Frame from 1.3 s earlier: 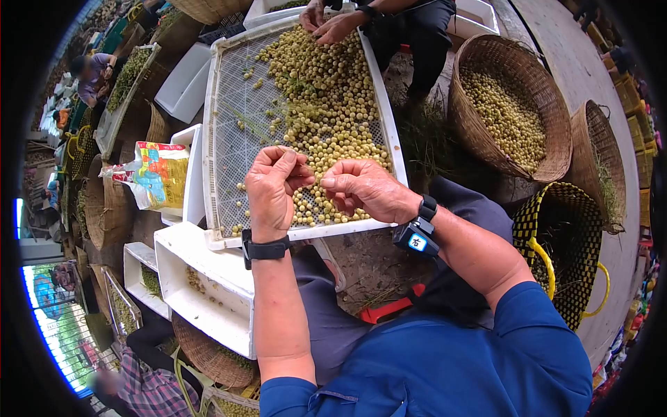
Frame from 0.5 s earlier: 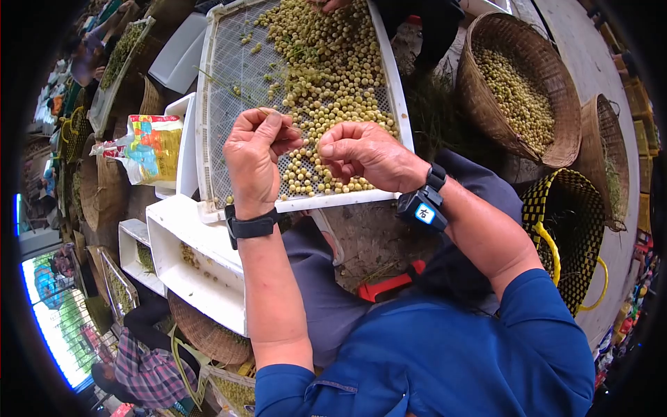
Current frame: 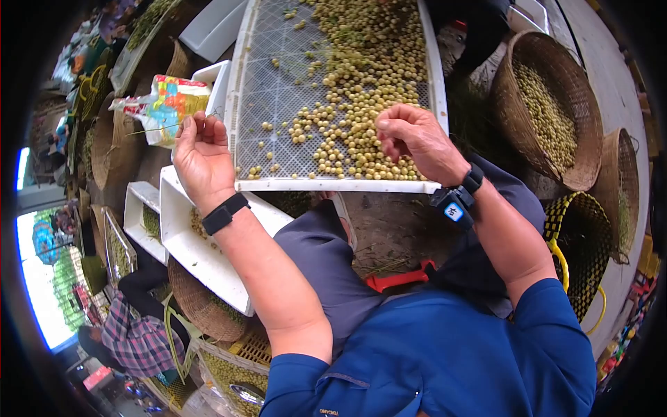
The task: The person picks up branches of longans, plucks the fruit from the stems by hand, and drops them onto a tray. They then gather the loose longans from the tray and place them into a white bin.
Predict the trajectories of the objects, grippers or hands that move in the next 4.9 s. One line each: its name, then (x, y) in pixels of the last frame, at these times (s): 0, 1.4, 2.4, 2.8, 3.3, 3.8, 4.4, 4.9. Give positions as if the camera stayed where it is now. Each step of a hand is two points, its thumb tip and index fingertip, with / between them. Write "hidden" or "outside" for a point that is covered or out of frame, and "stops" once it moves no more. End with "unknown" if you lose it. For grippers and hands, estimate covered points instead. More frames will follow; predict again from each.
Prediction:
thin green longan stem: (175, 125) (155, 143) (398, 109) (398, 121) (401, 130) (392, 129) (326, 94) (368, 115)
single longan with short stalk: hidden (309, 175) (467, 117) (425, 115) (422, 119) (412, 116) (425, 115) hidden
left hand: (186, 120)/(190, 115) (159, 142)/(166, 135) (421, 110)/(420, 109) (422, 122)/(423, 123) (414, 114)/(413, 118) (402, 107)/(403, 110) (329, 86)/(332, 86) (388, 110)/(389, 111)
right hand: (382, 122)/(382, 128) (312, 151)/(316, 153) (469, 110)/(471, 115) (429, 111)/(430, 120) (432, 123)/(431, 129) (416, 119)/(413, 137) (417, 118)/(417, 123) (432, 87)/(413, 104)

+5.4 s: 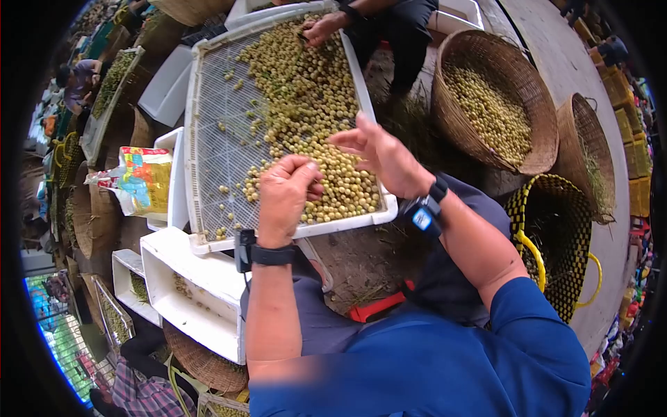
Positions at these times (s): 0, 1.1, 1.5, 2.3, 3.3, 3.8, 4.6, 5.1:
leafless longan branch bunch: (280, 113) (280, 113) (272, 121) (266, 160) (289, 167) (287, 164) (276, 166) (273, 164)
left hand: (312, 164)/(315, 166) (244, 130)/(246, 136) (245, 117)/(253, 121) (270, 159)/(279, 164) (297, 168)/(300, 172) (297, 173)/(299, 182) (302, 164)/(301, 159) (289, 160)/(296, 161)
right hand: (364, 115)/(336, 143) (419, 157)/(419, 136) (415, 168)/(414, 148) (319, 154)/(312, 129) (299, 138)/(302, 133) (358, 85)/(352, 98) (309, 153)/(309, 162) (311, 147)/(309, 157)

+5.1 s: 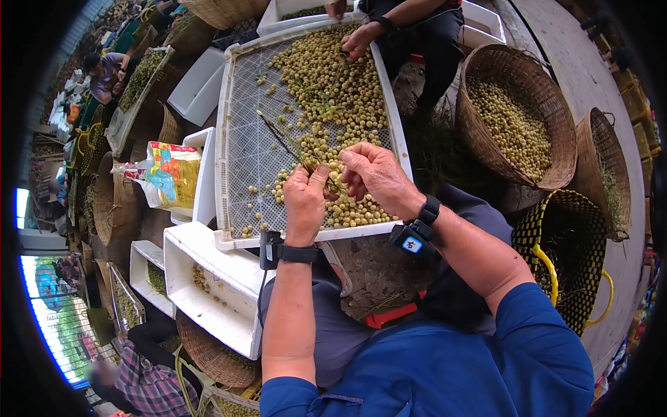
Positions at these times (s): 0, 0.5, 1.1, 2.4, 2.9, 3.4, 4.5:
leafless longan branch bunch: (306, 167) (313, 172) (323, 171) (284, 177) (265, 182) (299, 187) (309, 179)
left hand: (324, 164)/(329, 165) (331, 168)/(335, 170) (331, 181)/(332, 180) (274, 167)/(281, 168) (252, 173)/(260, 174) (305, 174)/(310, 174) (294, 166)/(304, 165)
right hand: (345, 153)/(342, 162) (354, 147)/(359, 127) (335, 176)/(334, 160) (357, 157)/(356, 159) (305, 225)/(302, 217) (321, 196)/(319, 185) (335, 209)/(332, 166)

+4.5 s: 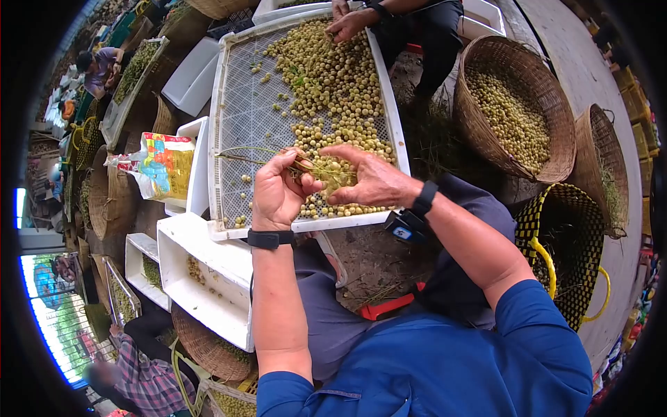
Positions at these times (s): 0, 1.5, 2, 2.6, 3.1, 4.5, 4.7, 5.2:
leafless longan branch bunch: (302, 167) (281, 167) (278, 170) (266, 171) (271, 173) (246, 169) (252, 168) (311, 174)
left hand: (287, 153)/(297, 152) (295, 146)/(301, 154) (277, 144)/(287, 150) (255, 145)/(267, 148) (265, 145)/(275, 149) (241, 141)/(249, 144) (248, 142)/(257, 144) (337, 167)/(337, 166)
right hand: (329, 197)/(326, 153) (324, 171)/(323, 182) (343, 147)/(326, 167) (350, 153)/(335, 172) (332, 181)/(342, 189) (361, 147)/(336, 162) (365, 136)/(331, 164) (370, 133)/(336, 154)

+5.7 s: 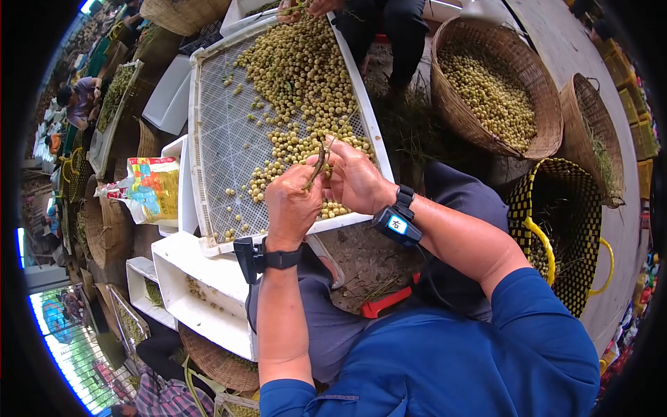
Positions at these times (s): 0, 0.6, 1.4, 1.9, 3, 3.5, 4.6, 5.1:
leafless longan branch bunch: (313, 177) (273, 166) (267, 171) (254, 175) (279, 174) (265, 174) (293, 176) (286, 178)
left hand: (321, 176)/(318, 169) (301, 161)/(303, 165) (297, 161)/(304, 162) (274, 159)/(276, 165) (296, 163)/(299, 168) (280, 164)/(284, 168) (313, 175)/(316, 172) (315, 172)/(319, 172)
right hand: (332, 138)/(312, 159) (323, 152)/(321, 152) (307, 154)/(313, 166) (340, 117)/(306, 140) (307, 150)/(308, 164) (312, 162)/(302, 151) (321, 147)/(315, 164) (322, 165)/(324, 178)

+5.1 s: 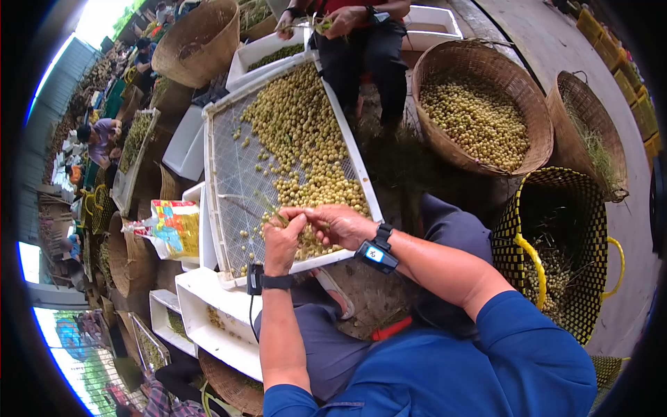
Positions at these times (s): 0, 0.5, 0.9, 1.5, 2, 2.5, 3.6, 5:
leafless longan branch bunch: (279, 221) (306, 227) (279, 225) (270, 238) (269, 241) (275, 244) (278, 234) (256, 217)
left hand: (302, 216)/(306, 215) (325, 220)/(327, 221) (292, 218)/(293, 220) (264, 223)/(264, 222) (265, 227)/(265, 225) (277, 231)/(277, 231) (266, 216)/(266, 214) (248, 200)/(250, 199)
right hand: (308, 209)/(311, 220) (333, 215)/(346, 225) (373, 228)/(361, 235) (329, 209)/(333, 206) (316, 237)/(314, 231) (311, 259)/(315, 249) (343, 232)/(340, 230) (315, 193)/(312, 200)

